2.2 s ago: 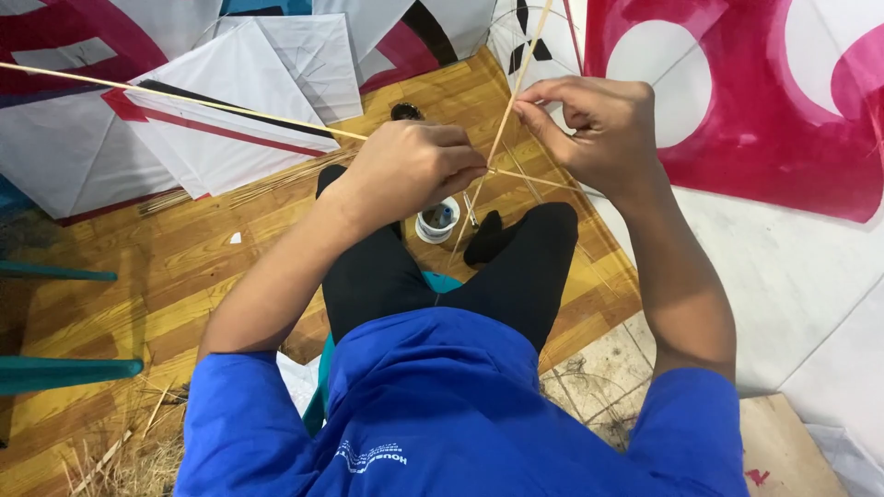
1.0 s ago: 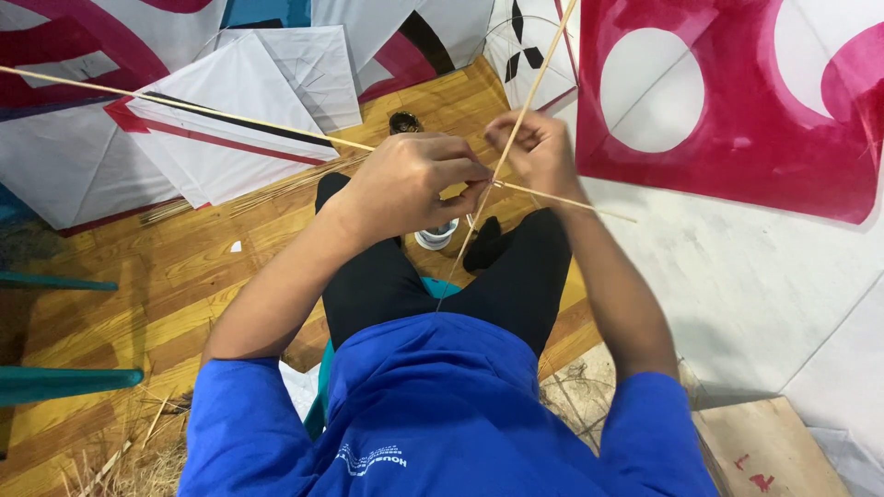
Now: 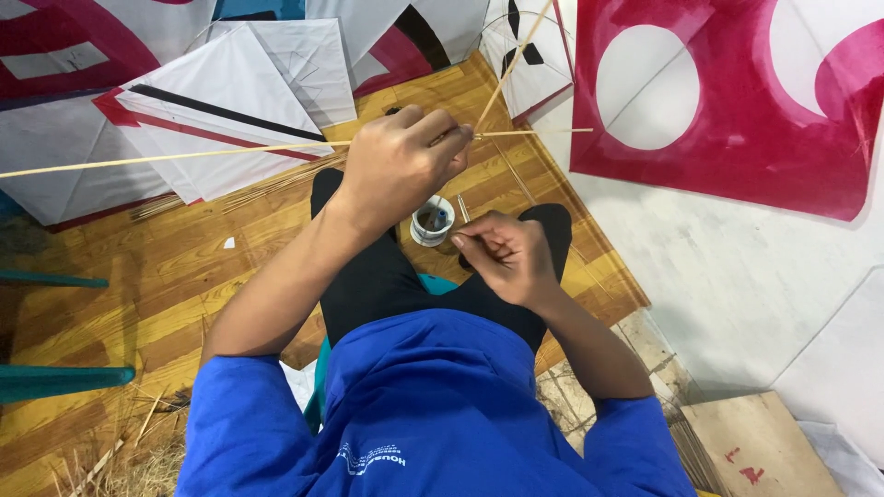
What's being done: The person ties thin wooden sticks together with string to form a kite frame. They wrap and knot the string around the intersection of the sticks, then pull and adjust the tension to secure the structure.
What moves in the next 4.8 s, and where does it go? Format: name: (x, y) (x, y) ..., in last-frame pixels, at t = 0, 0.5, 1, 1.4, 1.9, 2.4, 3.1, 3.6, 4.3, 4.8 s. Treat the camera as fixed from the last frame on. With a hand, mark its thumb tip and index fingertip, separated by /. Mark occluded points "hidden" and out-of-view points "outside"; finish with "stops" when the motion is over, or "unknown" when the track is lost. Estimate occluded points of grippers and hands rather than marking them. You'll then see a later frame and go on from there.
crossed wooden sticks (kite frame): (475, 134) (479, 154) (474, 161) (486, 188) (482, 171) (467, 143) (473, 165) (462, 167) (481, 199) (444, 132)
thin string: (457, 228) (523, 130) (527, 113) (536, 98) (471, 158) (456, 215) (533, 144) (537, 130) (494, 117) (462, 156)
left hand: (463, 138)/(454, 150) (464, 151)/(454, 161) (470, 156)/(456, 168) (487, 190)/(469, 190) (468, 168)/(466, 176) (455, 146)/(451, 152) (463, 167)/(452, 172) (461, 158)/(442, 171) (482, 197)/(472, 197) (444, 135)/(447, 133)
right hand: (454, 241)/(455, 238) (531, 128)/(530, 122) (536, 107)/(534, 105) (542, 89)/(541, 85) (466, 155)/(465, 155) (455, 221)/(454, 223) (541, 141)/(533, 154) (547, 128)/(545, 122) (500, 109)/(500, 110) (464, 157)/(463, 156)

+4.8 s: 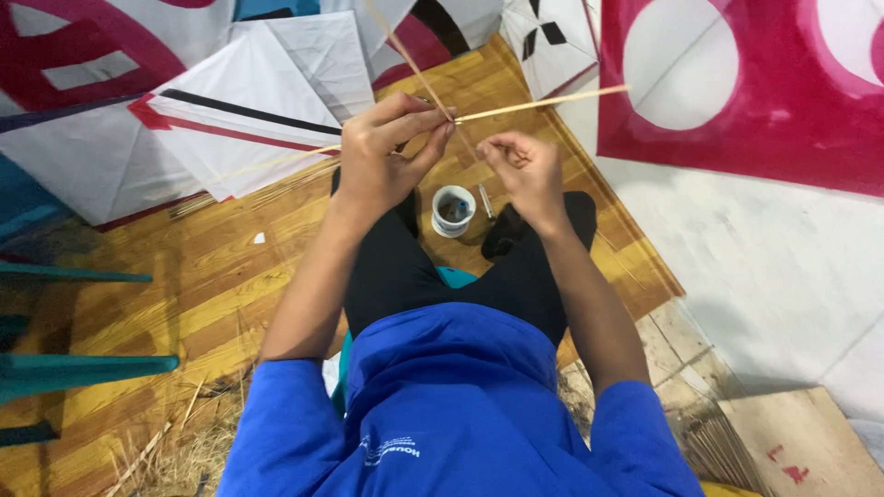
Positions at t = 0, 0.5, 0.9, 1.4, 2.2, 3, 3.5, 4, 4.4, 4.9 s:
crossed wooden sticks (kite frame): (454, 120) (447, 79) (496, 82) (433, 107) (496, 150) (500, 163) stops
thin string: (477, 144) (498, 163) (526, 192) (516, 180) (499, 161) (494, 189) (494, 193) (495, 180) (492, 181) (502, 178)
left hand: (454, 123)/(457, 121) (444, 86)/(444, 83) (492, 89)/(497, 76) (429, 112)/(435, 104) (492, 153)/(495, 148) (499, 169)/(500, 167) (496, 174)/(499, 168) (495, 173)/(498, 164) stops
right hand: (479, 144)/(478, 144) (502, 171)/(503, 168) (531, 196)/(533, 190) (673, 172)/(681, 165) (504, 180)/(508, 151) (497, 189)/(502, 188) (494, 196)/(495, 194) (498, 188)/(495, 186) (497, 180)/(489, 179) (503, 178)/(545, 199)

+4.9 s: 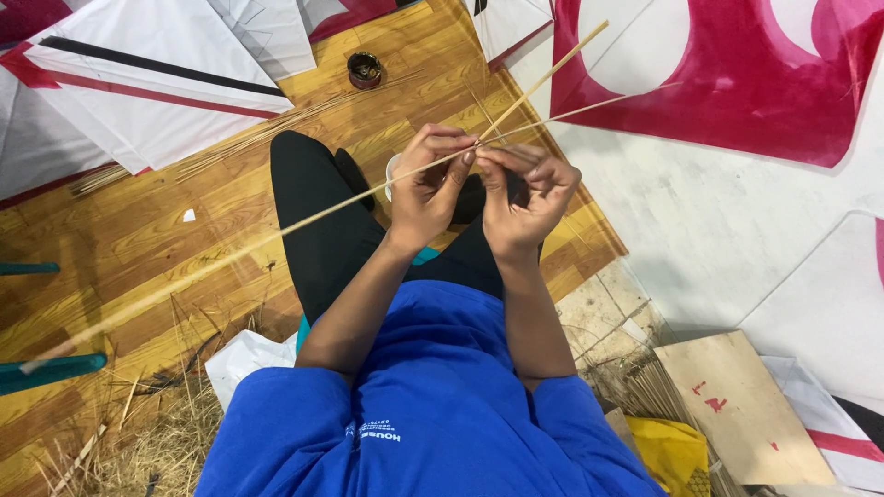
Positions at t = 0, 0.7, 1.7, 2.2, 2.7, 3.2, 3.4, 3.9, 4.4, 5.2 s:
right hand: (479, 156)/(525, 180) (490, 149)/(501, 145) (476, 151)/(483, 146) (479, 146)/(489, 139) (483, 146)/(489, 142) (481, 144)/(485, 138) (473, 147)/(480, 142) (478, 146)/(482, 141) (467, 154)/(480, 146) (468, 162)/(488, 134)

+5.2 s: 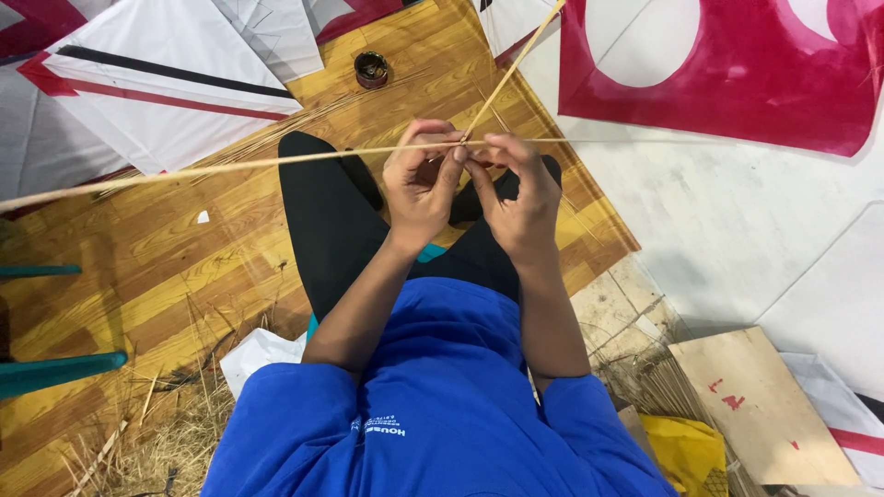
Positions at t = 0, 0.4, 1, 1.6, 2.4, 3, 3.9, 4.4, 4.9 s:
crossed wooden sticks (kite frame): (464, 141) (461, 140) (456, 134) (449, 126) (450, 100) (362, 49) outside outside outside
thin string: (467, 159) (467, 162) (465, 166) (459, 174) (457, 151) (540, 189) (535, 260) stops
left hand: (460, 146)/(465, 135) (456, 144)/(462, 129) (449, 137)/(459, 123) (439, 131)/(452, 120) (448, 106)/(458, 89) (365, 62)/(374, 42) outside outside outside
right hand: (469, 159)/(487, 130) (469, 164)/(499, 150) (479, 167)/(462, 169) (472, 190)/(452, 190) (478, 166)/(453, 154) (456, 192)/(445, 156) outside outside outside

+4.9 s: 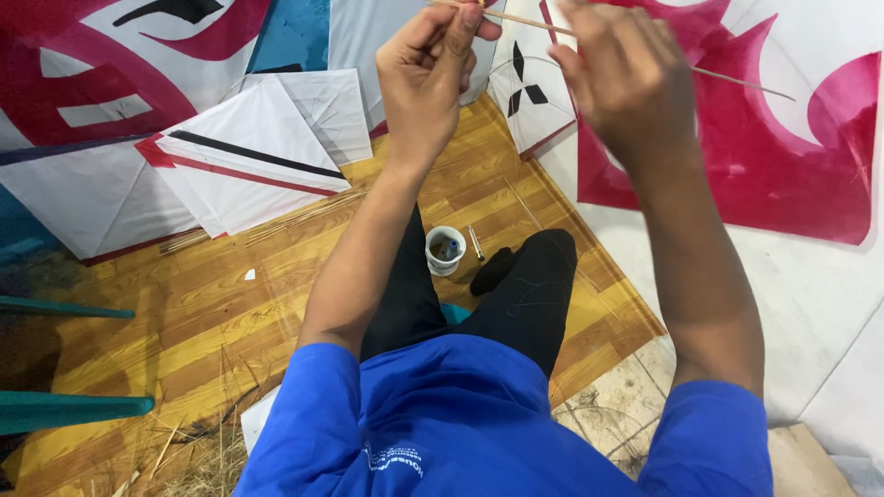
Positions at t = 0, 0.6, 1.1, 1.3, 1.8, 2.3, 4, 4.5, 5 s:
crossed wooden sticks (kite frame): (479, 10) (483, 14) (489, 32) (474, 16) (478, 37) (464, 14) hidden (418, 11) (407, 17)
left hand: (470, 17)/(486, 16) (474, 26)/(489, 10) (483, 43)/(499, 42) (466, 28)/(481, 15) (472, 43)/(485, 28) (457, 30)/(471, 22) (254, 5)/outside unknown
right hand: (554, 42)/(569, 4) (514, 28)/(498, 15) (515, 42)/(534, 81) (499, 38)/(501, 15) (501, 55)/(503, 77) (511, 18)/(494, 23) unknown

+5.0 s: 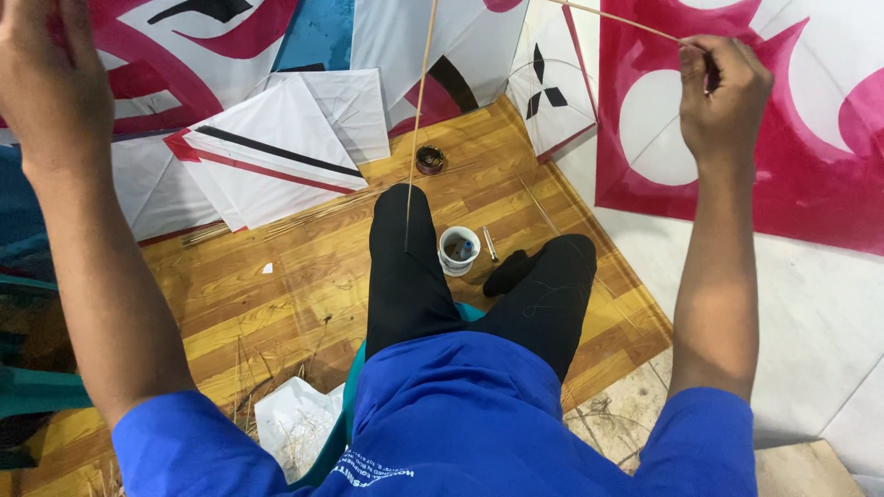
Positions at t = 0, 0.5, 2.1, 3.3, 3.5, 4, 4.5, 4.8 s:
crossed wooden sticks (kite frame): (434, 11) (422, 18) (421, 34) (355, 112) (345, 141) (285, 128) (266, 139) (253, 145)
thin string: (557, 297) (557, 297) (557, 297) (557, 297) (557, 297) (557, 297) (565, 276) (591, 254)
left hand: outside (96, 54)/(76, 6) (46, 57)/(59, 56) (362, 82)/(372, 93) (333, 77)/(332, 91) (288, 111)/(294, 122) (264, 135)/(277, 131) (250, 143)/(261, 140)
right hand: (682, 47)/(680, 47) (629, 95)/(624, 84) (692, 68)/(674, 63) (664, 127)/(646, 121) (652, 143)/(656, 134) (534, 288)/(543, 277) (556, 266)/(551, 277) (575, 240)/(572, 247)

